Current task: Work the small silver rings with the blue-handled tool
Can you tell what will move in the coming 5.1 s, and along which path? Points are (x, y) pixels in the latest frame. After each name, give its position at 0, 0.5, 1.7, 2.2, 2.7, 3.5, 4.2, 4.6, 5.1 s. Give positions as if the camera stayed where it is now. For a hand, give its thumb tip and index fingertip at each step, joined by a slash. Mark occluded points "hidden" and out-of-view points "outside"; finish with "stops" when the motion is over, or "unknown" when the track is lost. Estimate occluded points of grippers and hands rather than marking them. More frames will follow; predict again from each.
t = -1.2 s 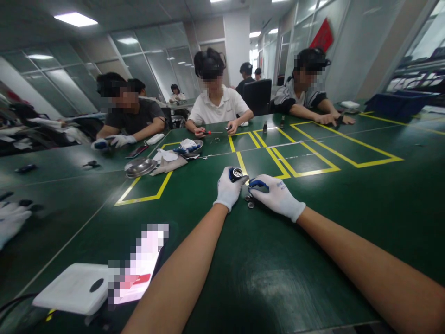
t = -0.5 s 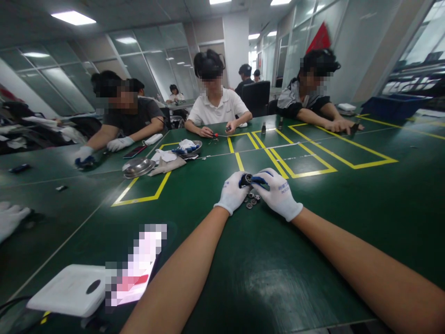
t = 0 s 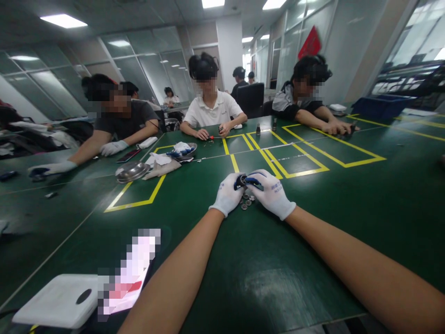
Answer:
right hand: (248, 184)/(246, 180) (248, 184)/(245, 180) (244, 192)/(237, 186) (244, 192)/(239, 184) (247, 190)/(242, 180) stops

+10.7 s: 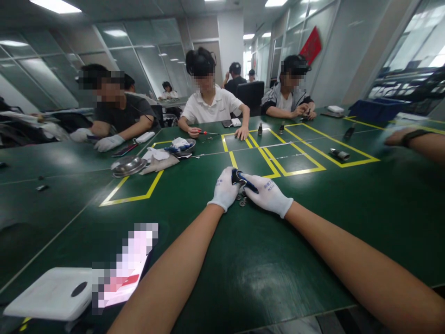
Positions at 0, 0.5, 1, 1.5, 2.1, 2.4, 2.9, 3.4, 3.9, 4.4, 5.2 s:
black cylindrical housing: (236, 175) (237, 175) (238, 174) (239, 176) (240, 179) (240, 178) (237, 174) (233, 175) (234, 175) (226, 172) (223, 171)
black cylindrical housing: (339, 155) (339, 155) (339, 155) (339, 155) (339, 155) (339, 155) (339, 155) (339, 155) (335, 154) (279, 167) (258, 172)
small silver ring: hidden hidden hidden hidden hidden hidden hidden (234, 173) (236, 173) (228, 168) (224, 166)
left hand: (241, 181)/(239, 171) (239, 181)/(241, 171) (242, 180)/(243, 167) (239, 181)/(243, 172) (240, 182)/(244, 172) (240, 182)/(243, 173) (239, 181)/(240, 172) (237, 179)/(234, 170) (238, 179)/(237, 170) (236, 173)/(230, 168) (228, 179)/(222, 173)
right hand: (246, 188)/(239, 175) (246, 186)/(240, 172) (247, 185)/(241, 173) (246, 185)/(242, 181) (246, 185)/(243, 184) (246, 188)/(242, 183) (245, 183)/(240, 179) (298, 157)/(305, 148) (333, 157)/(342, 155) (285, 171)/(285, 166) (260, 178)/(259, 174)

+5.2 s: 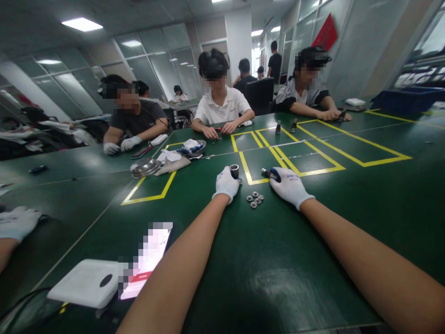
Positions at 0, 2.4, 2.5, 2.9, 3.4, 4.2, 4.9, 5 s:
black cylindrical housing: (234, 172) (79, 202) (79, 202) (79, 202) hidden hidden hidden hidden
black cylindrical housing: (272, 174) (270, 175) (270, 174) (270, 176) (262, 180) (267, 179) stops
left hand: (239, 180)/(233, 174) (147, 140)/(135, 137) (170, 138)/(162, 139) (244, 168)/(244, 176) (255, 175)/(257, 169) (259, 178)/(259, 177) stops

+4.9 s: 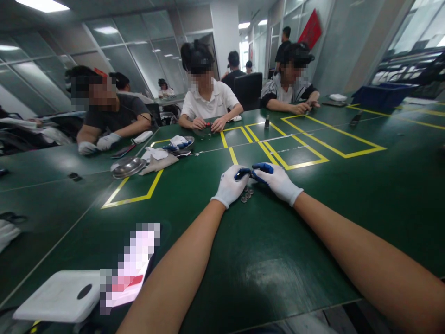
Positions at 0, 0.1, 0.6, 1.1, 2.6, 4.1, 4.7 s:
black cylindrical housing: (252, 173) (252, 174) (252, 173) (250, 174) (240, 172) stops
right hand: (254, 172)/(253, 168) (254, 172)/(253, 168) (254, 172)/(253, 168) (253, 172)/(252, 167) (249, 177)/(245, 174) (246, 181)/(242, 175) (247, 183)/(242, 176)

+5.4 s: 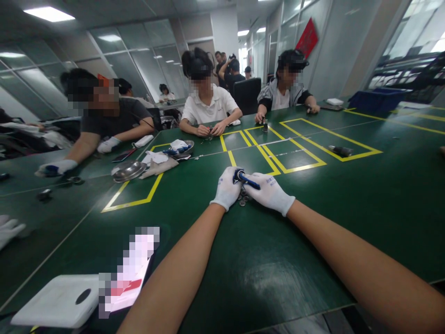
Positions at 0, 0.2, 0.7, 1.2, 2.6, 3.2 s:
black cylindrical housing: (341, 151) (341, 151) (341, 151) (341, 151) (338, 150) (316, 160)
right hand: (245, 185)/(242, 184) (245, 185)/(241, 185) (245, 185)/(240, 183) (245, 186)/(242, 186) (330, 154)/(345, 143) (316, 163)/(316, 155)

